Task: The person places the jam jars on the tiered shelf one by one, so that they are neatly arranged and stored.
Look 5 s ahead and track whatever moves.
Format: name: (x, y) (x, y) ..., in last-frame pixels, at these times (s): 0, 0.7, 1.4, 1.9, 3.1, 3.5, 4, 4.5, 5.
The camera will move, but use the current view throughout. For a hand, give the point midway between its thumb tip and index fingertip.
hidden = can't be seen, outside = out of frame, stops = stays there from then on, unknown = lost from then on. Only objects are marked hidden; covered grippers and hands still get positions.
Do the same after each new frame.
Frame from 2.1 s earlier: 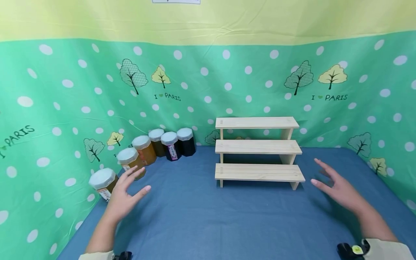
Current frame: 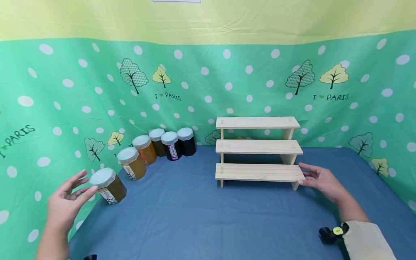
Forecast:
dark amber jam jar with white lid: (109, 186) (109, 186) (109, 186) (113, 187) (136, 180) (147, 178) (158, 175) (167, 173) (177, 170)
left hand: (85, 180) (93, 181) (97, 178) (102, 180) (124, 172) (136, 169) (149, 167) (160, 164) (169, 159)

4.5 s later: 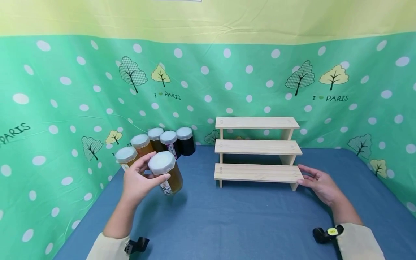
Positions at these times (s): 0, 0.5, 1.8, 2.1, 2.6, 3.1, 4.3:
dark amber jam jar with white lid: (166, 173) (176, 170) (205, 163) (212, 160) (226, 156) (242, 151) (263, 120)
left hand: (158, 164) (168, 159) (199, 152) (208, 149) (224, 145) (240, 138) (262, 106)

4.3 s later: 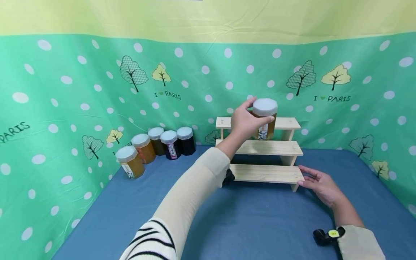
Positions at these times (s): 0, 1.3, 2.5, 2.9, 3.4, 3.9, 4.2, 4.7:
dark amber jam jar with white lid: (264, 120) (264, 110) (279, 108) stops
left hand: (263, 106) (257, 115) (275, 120) (273, 124) (272, 133) (264, 143) (256, 148) (242, 153)

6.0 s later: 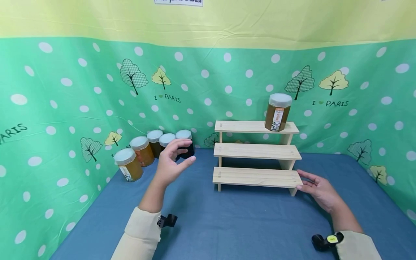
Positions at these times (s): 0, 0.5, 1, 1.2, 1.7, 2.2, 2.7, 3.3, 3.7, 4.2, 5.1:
golden yellow jam jar with white lid: (129, 165) (129, 165) (129, 165) (129, 165) (129, 165) (129, 165) (129, 165) (129, 166) (131, 169) (135, 171) (145, 169)
left hand: (189, 152) (162, 150) (141, 153) (134, 154) (125, 155) (118, 158) (117, 159) (118, 159) (121, 162) (125, 165) (135, 163)

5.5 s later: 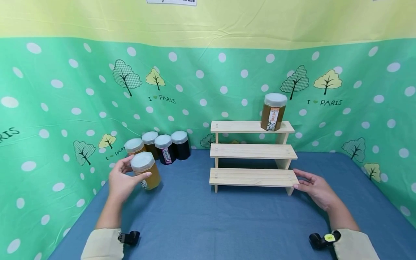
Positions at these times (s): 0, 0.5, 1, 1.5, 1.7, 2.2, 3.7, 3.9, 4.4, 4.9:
golden yellow jam jar with white lid: (147, 171) (154, 169) (163, 168) (173, 163) (177, 161) (187, 155) (219, 129) (221, 124) (223, 117) (224, 115)
left hand: (138, 164) (145, 163) (154, 160) (165, 156) (169, 153) (179, 146) (215, 118) (217, 112) (220, 105) (221, 104)

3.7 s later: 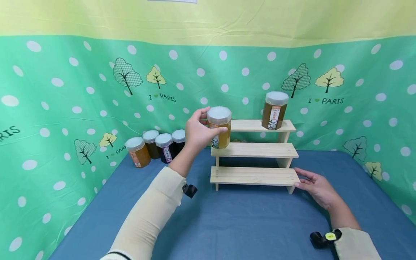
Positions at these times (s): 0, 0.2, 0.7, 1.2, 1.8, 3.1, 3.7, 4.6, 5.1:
golden yellow jam jar with white lid: (220, 128) (222, 123) (224, 115) (225, 114) (227, 112) stops
left hand: (216, 116) (218, 111) (221, 104) (222, 102) (223, 106) (214, 115) (208, 130) (188, 142) (176, 146)

